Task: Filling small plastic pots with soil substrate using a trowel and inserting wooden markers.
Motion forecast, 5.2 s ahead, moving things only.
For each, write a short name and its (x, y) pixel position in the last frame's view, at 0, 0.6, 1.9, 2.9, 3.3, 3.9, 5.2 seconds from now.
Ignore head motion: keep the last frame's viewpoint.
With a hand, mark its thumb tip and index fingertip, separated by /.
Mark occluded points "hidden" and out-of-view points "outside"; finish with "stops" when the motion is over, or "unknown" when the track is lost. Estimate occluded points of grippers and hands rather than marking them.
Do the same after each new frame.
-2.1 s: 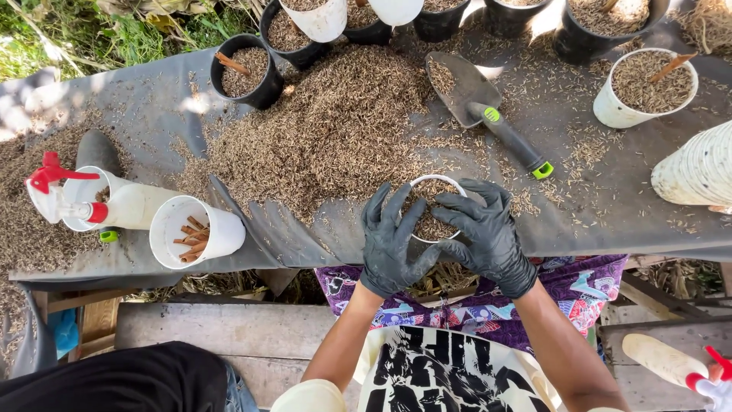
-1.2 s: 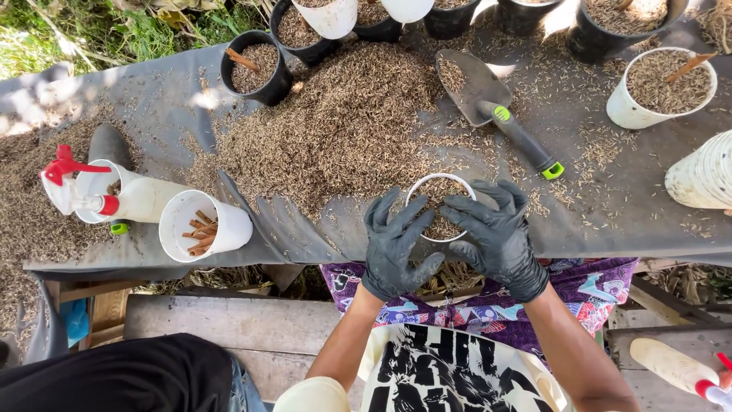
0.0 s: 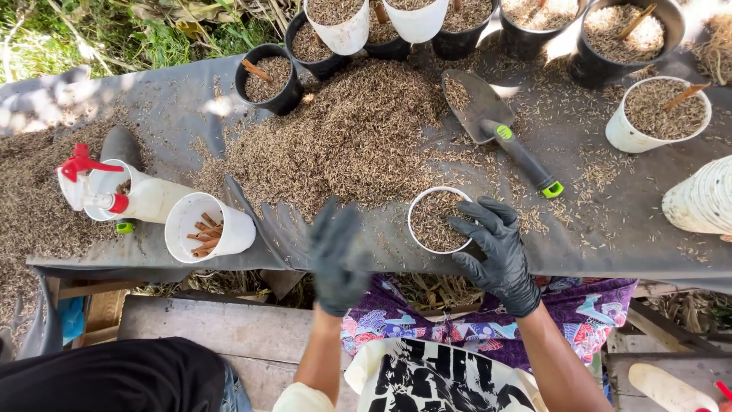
short brown wooden marker stick: hidden hidden hidden hidden (205, 223) (197, 219) (448, 219)
left hand: (372, 248)/(360, 213) (195, 234)/(187, 224) (224, 236)/(223, 223) (221, 225)/(216, 226) (193, 232)/(190, 229) (167, 215)/(166, 217) (444, 222)/(449, 208)
right hand: (452, 254)/(449, 218) (450, 248)/(450, 218) (447, 254)/(450, 218) (446, 252)/(448, 216) (445, 252)/(446, 217) (455, 254)/(455, 216) (464, 251)/(473, 206)

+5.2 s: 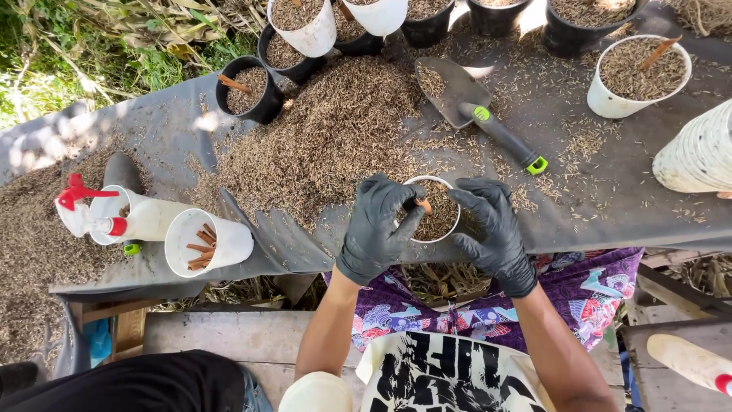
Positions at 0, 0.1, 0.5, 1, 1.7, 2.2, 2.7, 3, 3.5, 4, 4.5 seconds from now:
left hand: (420, 208)/(424, 193) (421, 207)/(425, 195) (421, 209)/(419, 205) (432, 233)/(403, 184) (437, 240)/(408, 187) (437, 239)/(414, 193) (437, 239)/(413, 191) (436, 242)/(412, 193) stops
right hand: (447, 236)/(451, 189) (447, 224)/(450, 186) (432, 208)/(428, 194) (426, 209)/(423, 192) (424, 210)/(422, 195) (423, 209)/(422, 196) (421, 210)/(428, 202) (426, 207)/(428, 199) (421, 214)/(424, 209) (424, 213)/(427, 206) (422, 216)/(422, 201)

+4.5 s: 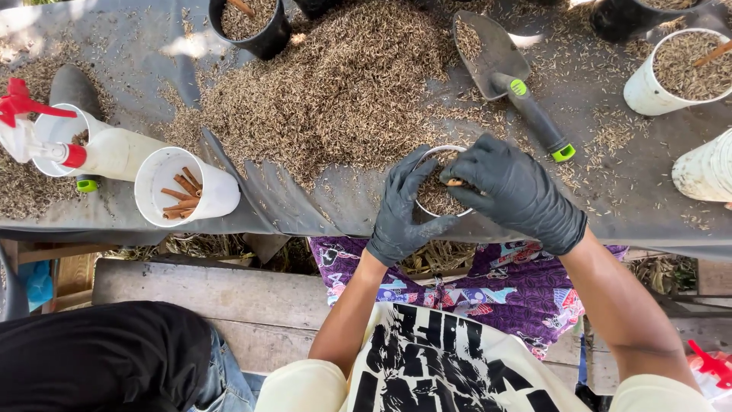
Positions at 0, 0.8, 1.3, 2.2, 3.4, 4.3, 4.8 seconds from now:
left hand: (460, 221)/(437, 160) (457, 222)/(435, 162) (458, 222)/(435, 160) (459, 219)/(435, 160) (454, 224)/(429, 173) (455, 237)/(449, 201) (451, 233)/(444, 184)
right hand: (446, 191)/(449, 176) (444, 195)/(461, 180) (440, 187)/(463, 176) (440, 194)/(466, 180) (452, 194)/(459, 165) (455, 229)/(459, 185) (459, 229)/(459, 187)

